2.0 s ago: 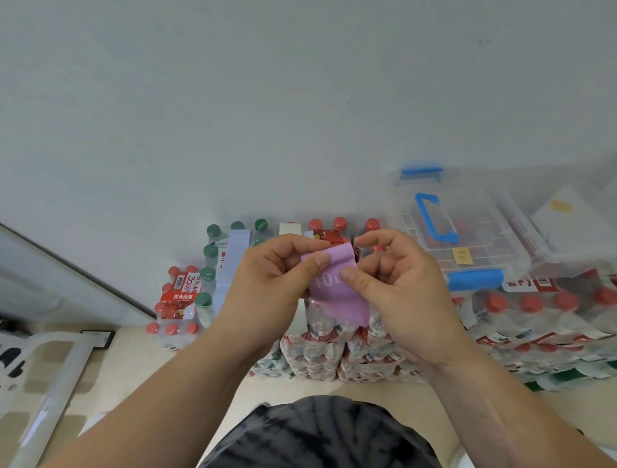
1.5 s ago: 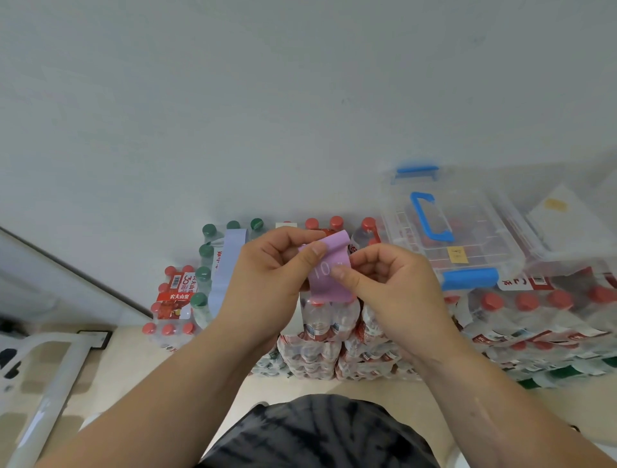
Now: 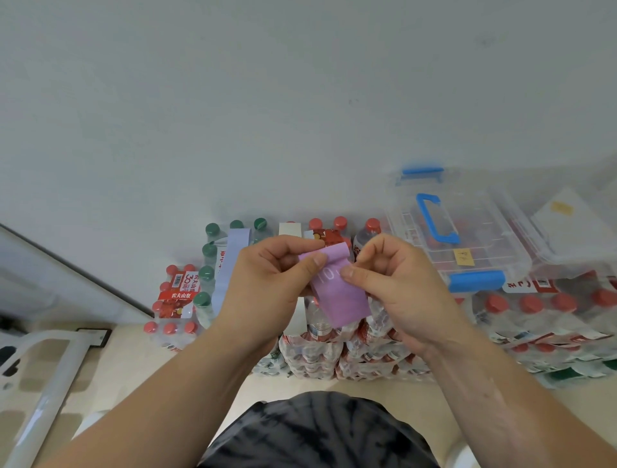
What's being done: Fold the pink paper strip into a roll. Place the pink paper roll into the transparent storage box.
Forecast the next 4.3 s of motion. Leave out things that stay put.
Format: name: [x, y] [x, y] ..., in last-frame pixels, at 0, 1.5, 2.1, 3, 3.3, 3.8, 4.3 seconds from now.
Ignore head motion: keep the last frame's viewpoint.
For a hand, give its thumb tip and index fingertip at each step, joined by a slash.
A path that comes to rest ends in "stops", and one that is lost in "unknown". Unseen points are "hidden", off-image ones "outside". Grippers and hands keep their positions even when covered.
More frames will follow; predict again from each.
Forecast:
pink paper strip: [336, 284] [341, 289] [327, 282] [274, 227] [285, 223] [385, 225] [455, 239]
left hand: [320, 256]/[325, 248] [332, 264]/[335, 254] [322, 264]/[324, 253] [274, 231]/[274, 216] [282, 219]/[286, 213] [381, 225]/[385, 220] [458, 241]/[463, 229]
right hand: [341, 271]/[358, 266] [348, 267]/[348, 253] [341, 259]/[338, 250] [288, 225]/[285, 217] [293, 223]/[298, 215] [384, 231]/[384, 218] [488, 236]/[483, 226]

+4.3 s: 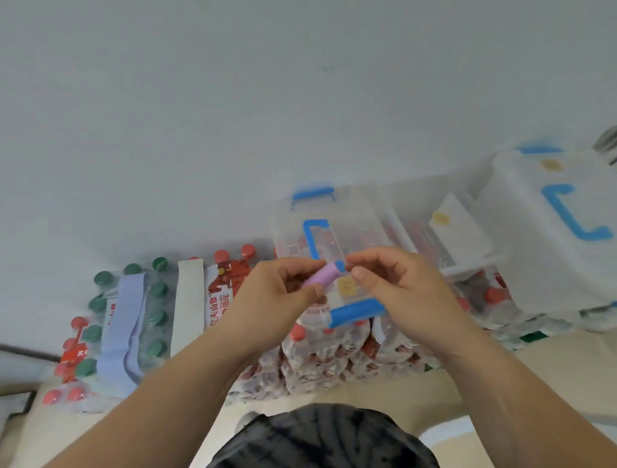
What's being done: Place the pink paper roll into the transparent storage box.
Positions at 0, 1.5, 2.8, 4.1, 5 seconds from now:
pink paper strip: [323, 277] [224, 264] [257, 241] [246, 230] [225, 239]
transparent storage box with blue latches: [333, 259] [290, 266] [286, 305] [297, 299] [300, 298]
transparent lid with blue handle: [333, 246] [294, 254] [287, 295] [300, 291] [304, 289]
left hand: [324, 280]/[331, 265] [226, 261]/[231, 254] [261, 238]/[268, 237] [249, 225]/[255, 223] [231, 229]/[238, 234]
right hand: [352, 271]/[346, 262] [241, 341]/[259, 322] [279, 251]/[293, 224] [281, 273]/[268, 255] [290, 270]/[306, 267]

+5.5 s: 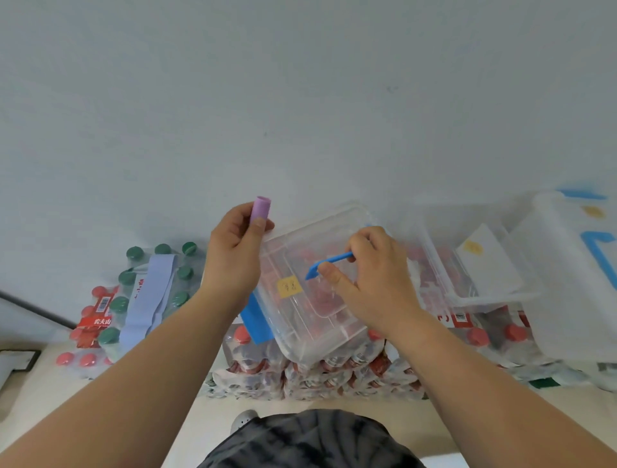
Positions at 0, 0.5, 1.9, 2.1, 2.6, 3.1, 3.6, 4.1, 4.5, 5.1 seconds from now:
pink paper strip: [259, 211] [237, 245] [219, 238] [169, 230] [12, 257] [41, 282] [121, 232] [279, 227] [283, 251] [266, 265]
transparent lid with blue handle: [333, 280] [335, 285] [329, 261] [302, 260] [178, 285] [191, 305] [154, 305] stops
left hand: [260, 207]/[268, 212] [241, 232]/[251, 244] [220, 228]/[231, 236] [170, 222]/[184, 227] [20, 246]/[49, 257] [60, 276]/[68, 291] [143, 233]/[156, 234] [288, 232]/[290, 221] [259, 257]/[249, 237] [255, 265]/[248, 241]
right hand: [321, 262]/[351, 262] [317, 265]/[349, 268] [305, 232]/[345, 235] [263, 230]/[308, 231] [107, 280]/[156, 255] [147, 306]/[173, 276] [156, 246]/[179, 240] [283, 237]/[281, 232] [281, 256]/[286, 261] [267, 275]/[268, 284]

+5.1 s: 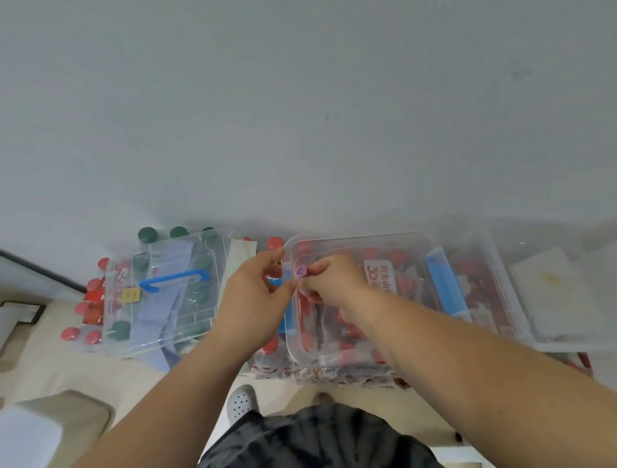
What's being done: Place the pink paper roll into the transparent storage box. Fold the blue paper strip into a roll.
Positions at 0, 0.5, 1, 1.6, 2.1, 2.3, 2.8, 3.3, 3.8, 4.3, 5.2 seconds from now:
pink paper strip: [301, 272] [305, 273] [306, 270] [312, 274] [310, 280] [309, 278] [312, 273] [314, 276] [311, 274] [314, 275] hidden
transparent storage box with blue latches: [368, 299] [372, 300] [371, 299] [372, 300] [372, 300] [372, 300] [376, 298] [379, 296] [381, 297] stops
left hand: [293, 275]/[285, 245] [299, 272]/[291, 242] [299, 272]/[296, 243] [307, 273]/[292, 248] [306, 279]/[295, 255] [303, 281]/[299, 258] [306, 284]/[309, 264] [313, 284]/[312, 265] [309, 285]/[301, 261] [312, 277]/[304, 258] [209, 256]/[203, 246]
right hand: [299, 280]/[300, 290] [303, 272]/[304, 280] [311, 276]/[308, 278] [328, 282]/[320, 274] [331, 283]/[325, 277] [325, 286]/[319, 278] [330, 278]/[333, 264] [310, 290]/[305, 285] [311, 282]/[312, 284] [324, 286]/[312, 276] [231, 225]/[225, 222]

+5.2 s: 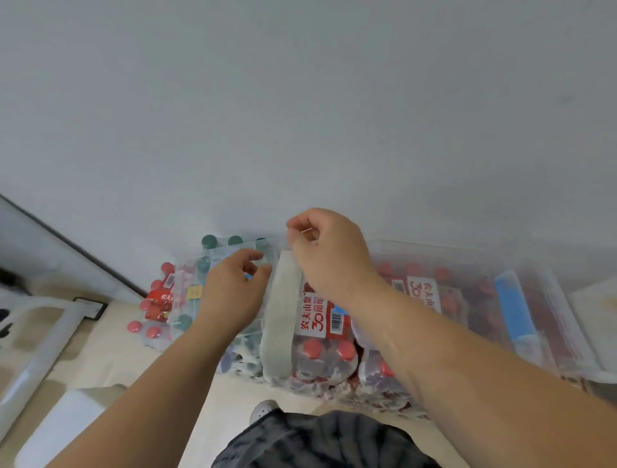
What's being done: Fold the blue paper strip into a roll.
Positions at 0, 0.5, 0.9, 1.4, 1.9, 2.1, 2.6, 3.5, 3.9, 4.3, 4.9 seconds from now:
transparent storage box with blue latches: [445, 304] [445, 304] [445, 304] [445, 304] [445, 304] [445, 304] [445, 304] [424, 311] [423, 307] [416, 302] [423, 298]
transparent lid with blue handle: [227, 288] [220, 290] [221, 292] [206, 266] [325, 257] [414, 284] [438, 297] [428, 300] [426, 297] [420, 292] [429, 288]
left hand: [266, 260]/[261, 251] [181, 284]/[173, 275] [177, 294]/[177, 283] [156, 255]/[155, 237] [247, 237]/[247, 209] [343, 263]/[347, 247] [385, 282]/[358, 252] [376, 288]/[359, 281] [367, 278]/[361, 278] [363, 272]/[358, 270] [371, 278]/[358, 278]
right hand: [292, 231]/[286, 228] [251, 267]/[255, 273] [248, 303]/[272, 272] [239, 257]/[277, 240] [387, 245]/[421, 220] [484, 287]/[518, 259] [497, 316]/[518, 283] [501, 316]/[530, 291] [488, 308]/[525, 292] [478, 306]/[515, 294] [490, 306]/[510, 279]

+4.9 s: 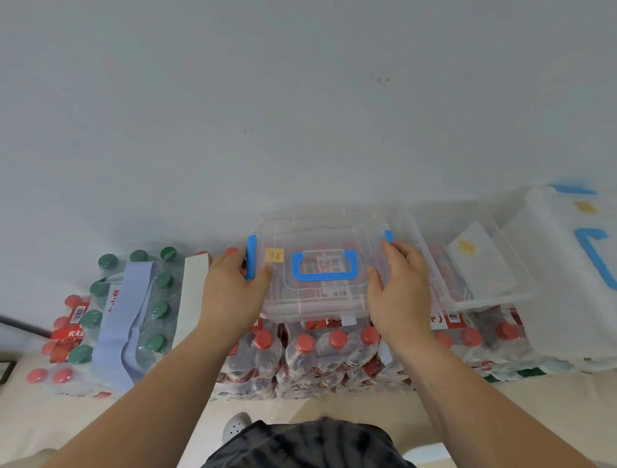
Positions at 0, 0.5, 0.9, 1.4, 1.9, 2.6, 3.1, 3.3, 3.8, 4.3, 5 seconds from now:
blue paper strip: [123, 323] [123, 323] [123, 323] [123, 323] [122, 321] [96, 319] [12, 323] outside [41, 441] outside outside
left hand: [267, 263]/[258, 266] [207, 275]/[192, 266] [121, 283]/[117, 269] [118, 273]/[128, 252] [132, 280]/[142, 260] [121, 265]/[113, 272] [56, 273]/[44, 274] [40, 287]/[26, 281] [87, 364]/[75, 369] [142, 460]/outside outside
right hand: [371, 267]/[386, 240] [271, 264]/[275, 250] [143, 287]/[154, 273] [131, 281]/[149, 249] [160, 277]/[167, 258] [126, 263]/[140, 254] [72, 273]/[63, 271] [59, 286]/[36, 284] [107, 361]/[91, 369] [158, 465]/[152, 452] outside

